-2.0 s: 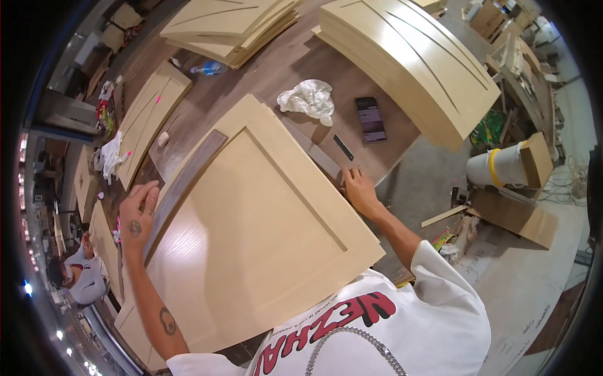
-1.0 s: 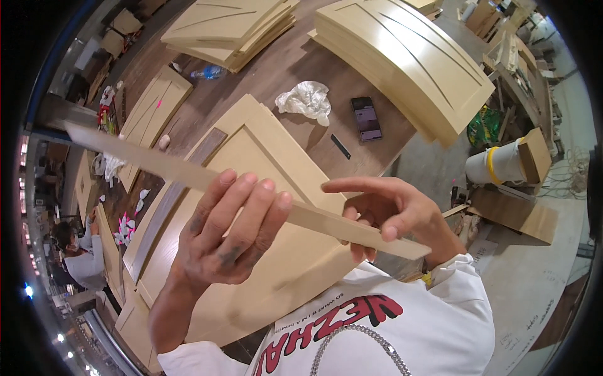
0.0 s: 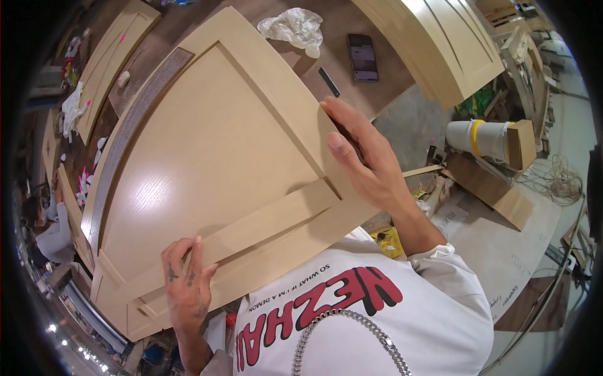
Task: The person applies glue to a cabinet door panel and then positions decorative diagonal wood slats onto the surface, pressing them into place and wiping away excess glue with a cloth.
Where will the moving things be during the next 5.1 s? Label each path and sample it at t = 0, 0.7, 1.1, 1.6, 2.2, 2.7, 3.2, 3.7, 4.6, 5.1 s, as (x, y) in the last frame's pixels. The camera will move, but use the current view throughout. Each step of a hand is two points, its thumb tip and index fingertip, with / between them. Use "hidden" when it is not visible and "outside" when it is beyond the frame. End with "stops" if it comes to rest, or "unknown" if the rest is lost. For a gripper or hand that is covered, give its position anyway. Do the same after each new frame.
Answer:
beige wood slat with grey back: (226, 242) (222, 238) (227, 235) (231, 233) (191, 219) (195, 214) (193, 215) (197, 220) (196, 235) (211, 239)
left hand: (210, 270)/(201, 238) (212, 262)/(205, 229) (214, 258)/(207, 225) (241, 256)/(222, 222) (176, 260)/(142, 246) (173, 259)/(142, 248) (174, 261)/(144, 246) (177, 262)/(146, 248) (174, 266)/(141, 249) (197, 284)/(158, 255)
right hand: (332, 139)/(331, 106) (322, 142)/(326, 104) (316, 151)/(332, 103) (331, 191)/(336, 93) (349, 164)/(365, 75) (365, 155)/(375, 75) (358, 161)/(366, 74) (367, 158)/(364, 79) (355, 161)/(359, 80) (329, 181)/(339, 90)

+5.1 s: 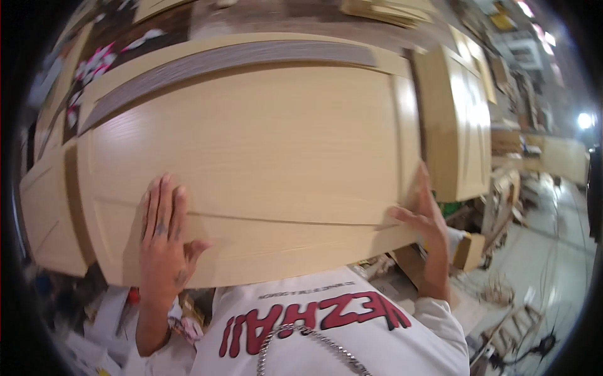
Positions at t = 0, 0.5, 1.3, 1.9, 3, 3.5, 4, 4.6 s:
beige wood slat with grey back: (240, 206) (232, 205) (240, 197) (214, 191) stops
beige wood slat with grey back: (219, 58) (219, 58) (219, 58) (219, 58) outside (38, 187) (45, 195) (41, 243)
small white glue bottle: (385, 110) (385, 110) (385, 110) (385, 110) (387, 107) (461, 102) (140, 111) (108, 138)
left hand: (218, 247)/(189, 189) (311, 266)/(299, 212) (142, 183)/(111, 173) (130, 168)/(126, 153) unknown
right hand: (393, 212)/(417, 159) (369, 211)/(418, 163) (374, 216)/(421, 166) (396, 133)/(395, 133) (380, 107)/(389, 111) (465, 102)/(464, 96) (157, 109)/(143, 100) (123, 123)/(109, 123)

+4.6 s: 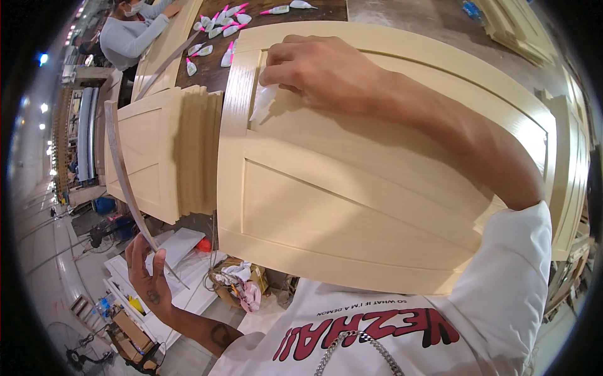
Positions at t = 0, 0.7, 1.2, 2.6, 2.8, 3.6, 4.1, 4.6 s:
beige wood slat with grey back: (125, 188) (128, 192) (129, 190) (135, 203) (136, 198) (145, 180) (346, 165) (511, 216)
small white glue bottle: (265, 98) (263, 100) (271, 97) (283, 104) (276, 105) (553, 97) (495, 131) hidden
left hand: (161, 249)/(143, 233) (162, 247)/(141, 231) (162, 249)/(142, 232) (168, 259)/(148, 243) (170, 260)/(149, 243) (168, 260)/(145, 234) (300, 270)/(295, 229) (473, 254)/(455, 225)
right hand: (291, 88)/(273, 81) (276, 82)/(263, 83) (303, 77)/(276, 80) (314, 82)/(293, 92) (304, 84)/(276, 93) (556, 111)/(555, 99) (496, 135)/(501, 131) (553, 236)/(573, 233)

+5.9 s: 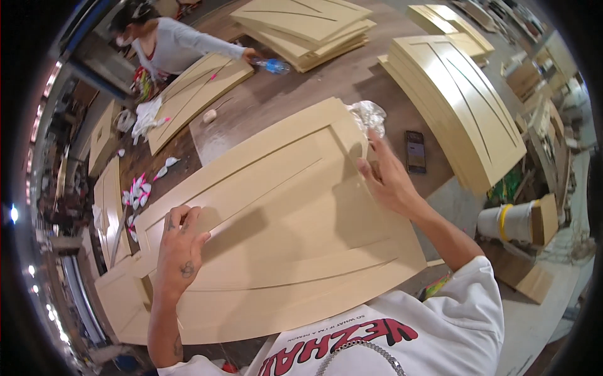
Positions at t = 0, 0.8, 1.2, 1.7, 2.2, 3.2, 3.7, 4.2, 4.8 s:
beige wood slat with grey back: (243, 193) (248, 182) (248, 193) (249, 199) (246, 204) (244, 211) (247, 205) (247, 206) (239, 216)
left hand: (204, 237)/(198, 209) (227, 212)/(224, 189) (235, 216)/(232, 195) (245, 217)/(240, 198) (247, 219)/(240, 201) (217, 247)/(193, 239) (217, 241)/(195, 233) (218, 243)/(194, 234) (215, 248)/(193, 239)
right hand: (362, 162)/(374, 134) (359, 162)/(366, 135) (345, 126)/(348, 131) (343, 126)/(349, 129) (329, 132)/(348, 119) (355, 116)/(374, 105) (363, 112)/(380, 107) (359, 116)/(381, 98) (340, 125)/(350, 88)

